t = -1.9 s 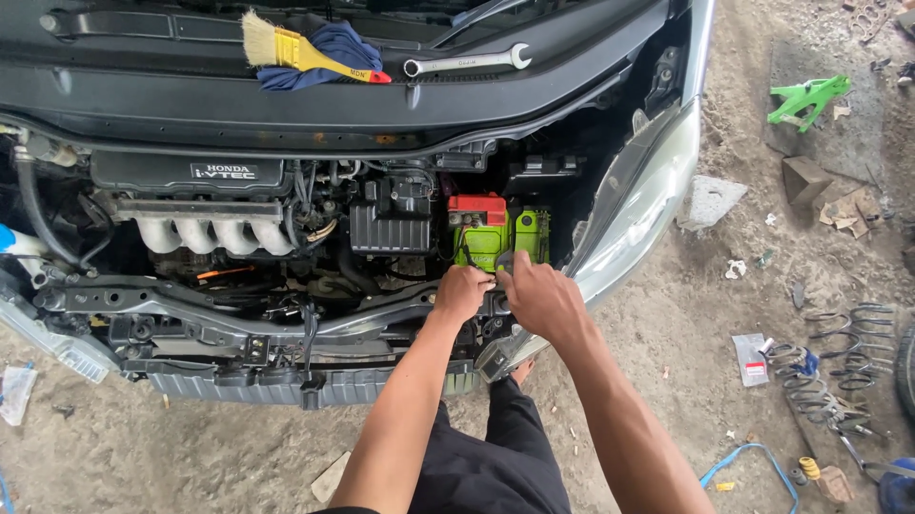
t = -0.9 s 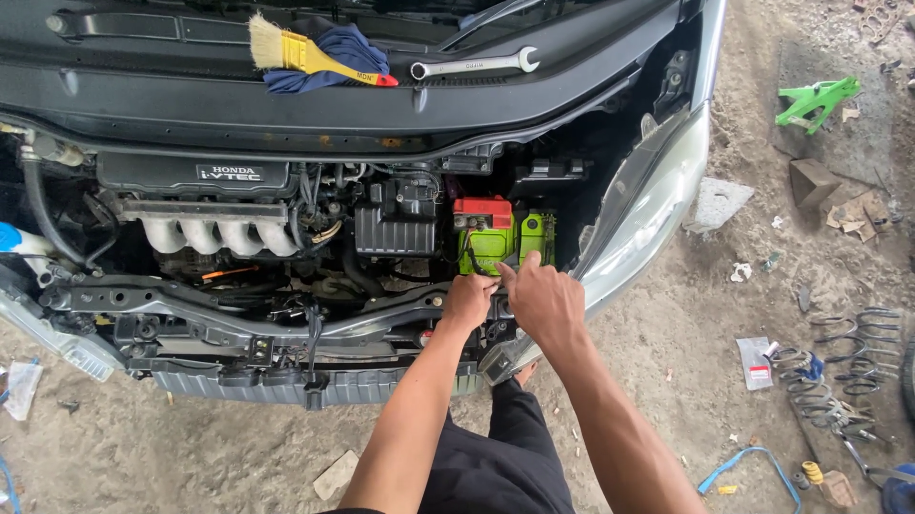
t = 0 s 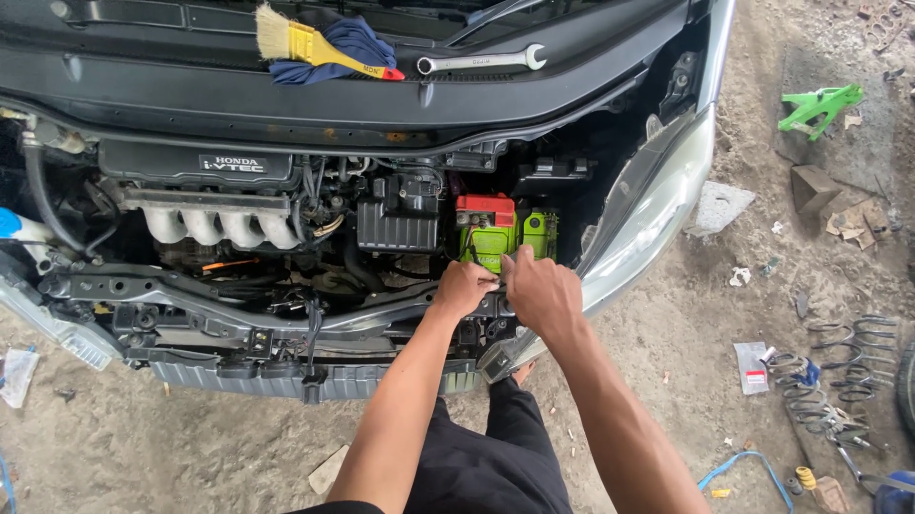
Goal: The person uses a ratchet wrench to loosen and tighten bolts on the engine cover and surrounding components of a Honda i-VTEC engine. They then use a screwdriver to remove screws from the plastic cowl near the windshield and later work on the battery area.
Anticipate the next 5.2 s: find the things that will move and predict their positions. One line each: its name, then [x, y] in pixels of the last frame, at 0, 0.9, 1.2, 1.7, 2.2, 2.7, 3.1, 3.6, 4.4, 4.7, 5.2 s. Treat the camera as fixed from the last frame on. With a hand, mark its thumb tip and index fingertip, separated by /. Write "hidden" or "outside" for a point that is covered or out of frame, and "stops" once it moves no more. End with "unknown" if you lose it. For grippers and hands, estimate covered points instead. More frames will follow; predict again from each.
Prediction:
screwdriver with dark green handle: hidden [503, 282] [509, 289] [509, 291] [497, 299] hidden hidden hidden hidden hidden [500, 304]
left hand: [494, 283]/[497, 274] [494, 284]/[497, 274] [493, 295]/[495, 286] [491, 302]/[495, 295] stops
right hand: [499, 264]/[523, 269] [496, 281]/[510, 274] [501, 291]/[511, 286] [499, 295]/[509, 289] [496, 288]/[511, 297] [491, 287]/[515, 287] [491, 293]/[515, 291] [488, 286]/[518, 287] [490, 297]/[517, 301] [490, 302]/[519, 310] [499, 302]/[511, 301]

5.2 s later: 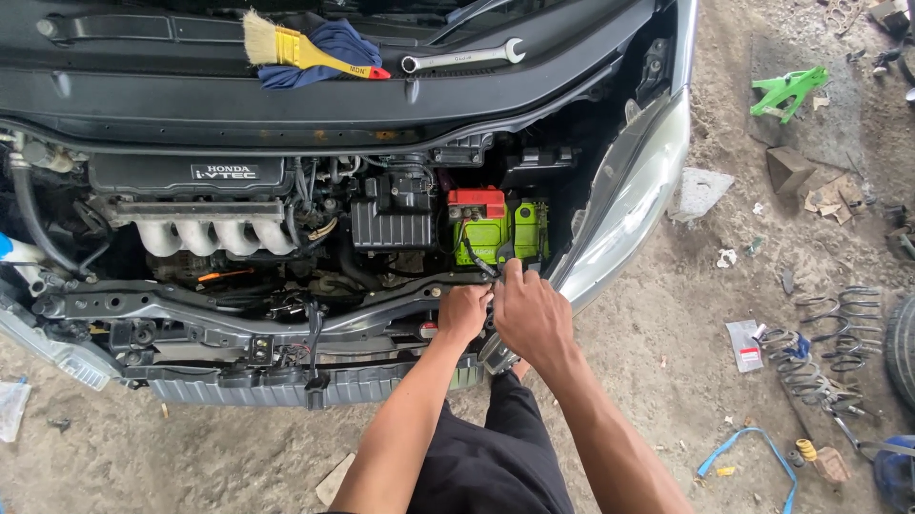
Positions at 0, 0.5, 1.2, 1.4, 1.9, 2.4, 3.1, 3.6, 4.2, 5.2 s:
screwdriver with dark green handle: [499, 284] [503, 287] [502, 287] [501, 286] [519, 300] [541, 329] [529, 322] [527, 311] [525, 311] [530, 304]
left hand: [488, 296]/[491, 287] [487, 299]/[488, 290] [484, 298]/[492, 290] [481, 300]/[488, 294] [487, 300]/[490, 288] [512, 351]/[514, 317] [513, 344]/[508, 314] [510, 319]/[508, 323] [507, 315]/[508, 314] [507, 314]/[507, 315]
right hand: [498, 282]/[510, 282] [491, 283]/[517, 285] [495, 289]/[512, 282] [489, 280]/[520, 280] [503, 301]/[512, 295] [532, 331]/[531, 324] [521, 319]/[535, 326] [517, 312]/[539, 319] [519, 317]/[537, 313] [519, 307]/[534, 299]

